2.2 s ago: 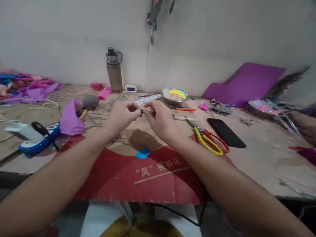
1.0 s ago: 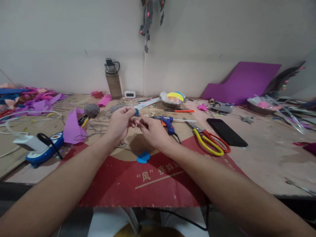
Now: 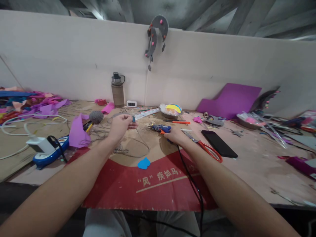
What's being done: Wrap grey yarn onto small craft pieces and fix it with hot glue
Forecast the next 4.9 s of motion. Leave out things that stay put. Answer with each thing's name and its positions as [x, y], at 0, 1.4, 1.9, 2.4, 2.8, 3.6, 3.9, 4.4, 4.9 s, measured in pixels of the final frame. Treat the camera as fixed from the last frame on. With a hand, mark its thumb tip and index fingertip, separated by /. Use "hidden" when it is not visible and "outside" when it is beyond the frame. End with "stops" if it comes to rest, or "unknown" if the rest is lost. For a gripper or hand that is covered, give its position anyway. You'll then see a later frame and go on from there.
blue hot glue gun: [163, 130] [156, 124] [156, 124] [156, 124] [156, 124] [156, 125] [155, 125] [156, 124] [164, 126]
right hand: [165, 134]/[166, 135] [154, 133]/[151, 127] [153, 132]/[151, 126] [153, 133]/[150, 125] [153, 133]/[150, 125] [153, 134]/[150, 125] [153, 133]/[150, 124] [154, 133]/[153, 126] [163, 130]/[168, 133]

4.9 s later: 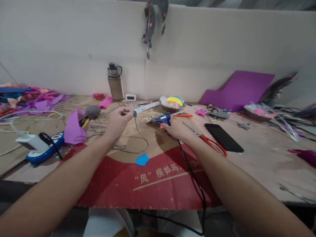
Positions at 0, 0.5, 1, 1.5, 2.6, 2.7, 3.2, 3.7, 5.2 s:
small blue craft piece with grey yarn: [135, 114] [137, 114] [137, 114] [138, 115] [142, 118] [142, 119] [141, 119] [140, 118] [140, 116]
blue hot glue gun: [163, 120] [171, 126] stops
left hand: [133, 113]/[133, 114] [134, 114]/[135, 114] [137, 113]/[135, 114] [138, 113]/[138, 113] [143, 117]/[143, 115] [143, 117]/[143, 116] [138, 117]/[140, 118] [138, 115]/[139, 117] [139, 113]/[139, 116]
right hand: [163, 124]/[168, 127] [136, 123]/[143, 113] [142, 114]/[142, 117] [141, 114]/[141, 120] [146, 116]/[145, 119] [145, 116]/[145, 119] [142, 118]/[142, 120] [144, 116]/[143, 118] [142, 120]/[143, 127]

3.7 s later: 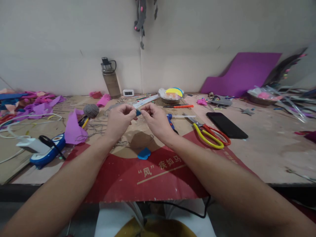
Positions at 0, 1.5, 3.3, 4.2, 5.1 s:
small blue craft piece with grey yarn: [138, 113] [138, 111] [130, 109] [132, 109] [133, 110]
blue hot glue gun: [169, 118] [169, 118] [152, 109] [151, 110] [149, 110]
left hand: [135, 110]/[137, 112] [136, 108]/[136, 111] [130, 107]/[129, 110] [131, 106]/[132, 110] [133, 107]/[132, 110]
right hand: [142, 110]/[141, 112] [140, 115]/[141, 122] [153, 120]/[151, 111] stops

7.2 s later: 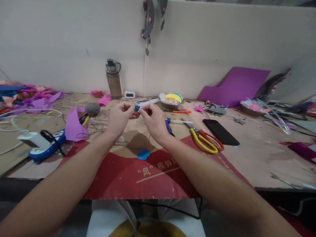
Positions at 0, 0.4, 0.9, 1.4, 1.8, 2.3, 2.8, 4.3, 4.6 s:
small blue craft piece with grey yarn: [137, 109] [137, 110] [138, 112] [141, 112] [142, 114] [141, 115] [139, 116] [137, 110] [136, 110]
left hand: [136, 106]/[134, 108] [136, 107]/[137, 108] [138, 109]/[137, 110] [139, 110]/[140, 111] [143, 112]/[142, 112] [140, 111]/[140, 110] [137, 114]/[138, 116] [137, 107]/[135, 109] [134, 107]/[134, 109]
right hand: [140, 110]/[141, 112] [141, 109]/[142, 114] [142, 109]/[143, 114] [144, 108]/[144, 112] [144, 109]/[145, 114] [143, 111]/[145, 115] [142, 113]/[141, 116] [141, 115]/[138, 117] [141, 115]/[138, 118]

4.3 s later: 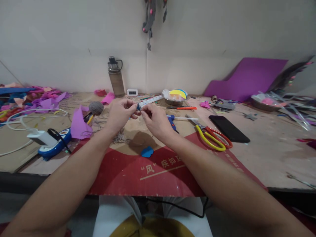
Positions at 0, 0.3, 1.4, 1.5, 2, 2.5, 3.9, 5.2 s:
right hand: [143, 112]/[141, 114] [143, 112]/[141, 115] [141, 116]/[140, 116] [142, 116]/[142, 117] [145, 108]/[145, 107] [142, 109]/[146, 109] [150, 108]/[144, 109] [145, 106]/[149, 106]

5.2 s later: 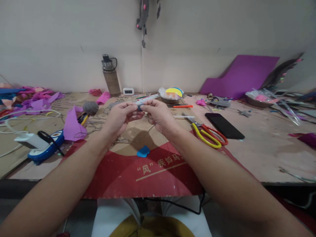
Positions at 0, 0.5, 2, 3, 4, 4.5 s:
small blue craft piece with grey yarn: [139, 108] [138, 107] [125, 100] [129, 103] stops
blue hot glue gun: hidden hidden [160, 117] [149, 104] stops
left hand: [138, 106]/[137, 107] [136, 105]/[134, 107] [122, 99]/[121, 101] [127, 101]/[127, 103] stops
right hand: [140, 105]/[145, 105] [140, 105]/[143, 107] [161, 121]/[164, 123] [148, 117]/[147, 113] [147, 117]/[145, 110] [147, 117]/[145, 110]

